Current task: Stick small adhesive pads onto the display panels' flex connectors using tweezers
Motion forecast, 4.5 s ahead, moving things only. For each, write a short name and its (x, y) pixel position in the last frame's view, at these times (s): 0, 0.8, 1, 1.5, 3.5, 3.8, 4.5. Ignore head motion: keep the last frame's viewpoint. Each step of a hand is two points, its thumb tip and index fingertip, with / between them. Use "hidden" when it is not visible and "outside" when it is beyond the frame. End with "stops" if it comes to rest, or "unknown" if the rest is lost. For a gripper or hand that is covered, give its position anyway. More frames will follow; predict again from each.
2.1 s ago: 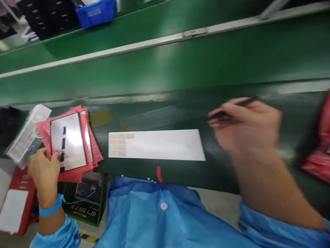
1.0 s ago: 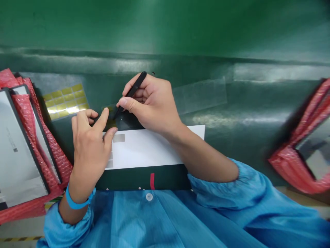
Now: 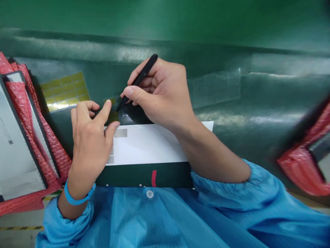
black tweezers: (138, 81) (135, 82) (134, 82) (147, 74) hidden hidden outside
small yellow tape piece: (114, 109) (114, 111) (114, 111) (118, 111) hidden hidden (311, 115)
right hand: (113, 94)/(131, 87) (109, 98)/(129, 92) (107, 95)/(127, 91) (123, 76)/(137, 81) unknown

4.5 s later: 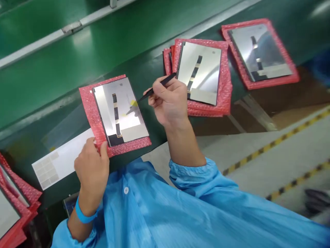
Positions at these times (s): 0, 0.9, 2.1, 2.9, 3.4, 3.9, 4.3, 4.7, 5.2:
black tweezers: (156, 87) (136, 113) (138, 112) (145, 110) (144, 111) (108, 126) (66, 142) (62, 143) (59, 147)
display panel on red bubble wrap: (119, 114) (124, 110) stops
small yellow tape piece: (134, 104) (126, 133) (127, 133) (125, 134) (128, 141) stops
small gray adhesive pad: (54, 156) (54, 156) (54, 156) (54, 156) (54, 156) (54, 156) (54, 156) (54, 156) (58, 164)
left hand: (104, 141)/(101, 140) (120, 148)/(119, 133) (121, 150)/(122, 133) (123, 151)/(130, 134) (141, 152)/(131, 134) (90, 164)/(89, 156) (74, 165)/(61, 157) stops
right hand: (152, 80)/(155, 87) (121, 119)/(136, 115) (121, 117)/(131, 112) (137, 110)/(143, 112) (134, 112)/(142, 112) (89, 128)/(104, 124) (57, 149)/(67, 142) (50, 153)/(66, 142) (44, 158)/(62, 145)

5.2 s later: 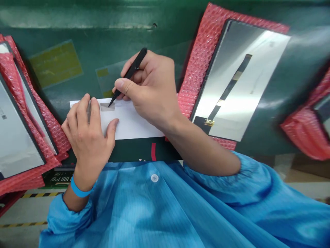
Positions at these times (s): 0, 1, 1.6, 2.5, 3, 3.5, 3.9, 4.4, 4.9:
black tweezers: (128, 76) (317, 78) (322, 74) (309, 77) (310, 77) (306, 77) (318, 74) outside outside
small gray adhesive pad: (107, 107) (244, 109) (251, 106) (241, 109) (244, 107) (242, 107) (253, 104) (211, 114) (215, 113)
left hand: (117, 119)/(101, 98) (199, 126)/(208, 107) (202, 128)/(216, 107) (203, 130)/(224, 111) (201, 132)/(223, 118) (202, 132)/(218, 116) (202, 132)/(222, 109) (201, 132)/(217, 114) (205, 133)/(213, 109)
right hand: (98, 80)/(123, 78) (301, 71)/(287, 84) (296, 80)/(293, 86) (271, 77)/(280, 87) (274, 76)/(284, 88) (273, 77)/(278, 87) (292, 71)/(289, 85) (303, 72)/(315, 88) (311, 74)/(301, 91)

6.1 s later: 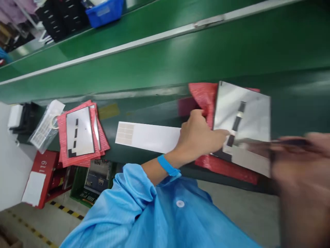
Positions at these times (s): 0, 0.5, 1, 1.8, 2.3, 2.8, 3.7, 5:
black tweezers: hidden hidden (231, 110) hidden hidden hidden outside (147, 105)
display panel on red bubble wrap: (237, 130) (78, 130) hidden hidden hidden hidden (88, 129) (88, 129)
display panel on red bubble wrap: hidden hidden outside outside outside outside (268, 108) (261, 114)
left hand: (227, 132)/(206, 114) (72, 138)/(69, 135) (109, 115)/(106, 108) (182, 151)/(210, 140) unknown

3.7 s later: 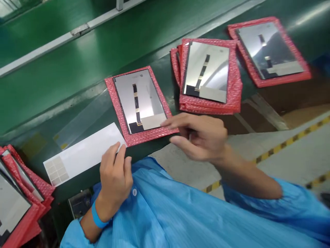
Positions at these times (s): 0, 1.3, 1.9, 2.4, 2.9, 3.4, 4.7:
black tweezers: (185, 130) (70, 133) (68, 134) (66, 134) (69, 132) (157, 97) (161, 99)
small yellow tape piece: (64, 146) (64, 146) (64, 146) (66, 151) (67, 151) (143, 120) (146, 120)
left hand: (129, 158)/(127, 145) (69, 153)/(71, 144) (68, 152)/(73, 143) (68, 152)/(73, 143) (66, 152)/(71, 143) (89, 148)/(84, 132) (142, 136)/(144, 124)
right hand: (165, 139)/(166, 137) (60, 139)/(72, 135) (57, 141)/(71, 135) (54, 141)/(69, 137) (54, 138)/(70, 134) (144, 100)/(153, 100) (144, 99)/(159, 104)

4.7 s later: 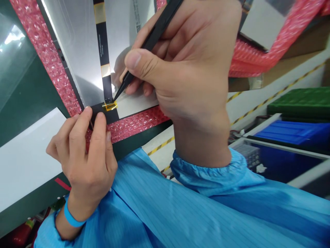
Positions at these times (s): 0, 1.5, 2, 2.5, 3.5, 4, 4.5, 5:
black tweezers: (150, 43) hidden outside outside outside hidden (142, 37) (144, 33)
small yellow tape piece: (110, 106) hidden (110, 117) (110, 117) (110, 117) (110, 117) hidden hidden
small gray adhesive pad: hidden outside outside outside outside (116, 96) (101, 106) (103, 105)
left hand: (105, 137)/(107, 114) outside (18, 201)/outside (19, 200)/outside (4, 210)/outside (96, 145)/(90, 128) (105, 140)/(103, 119) (106, 139)/(103, 119)

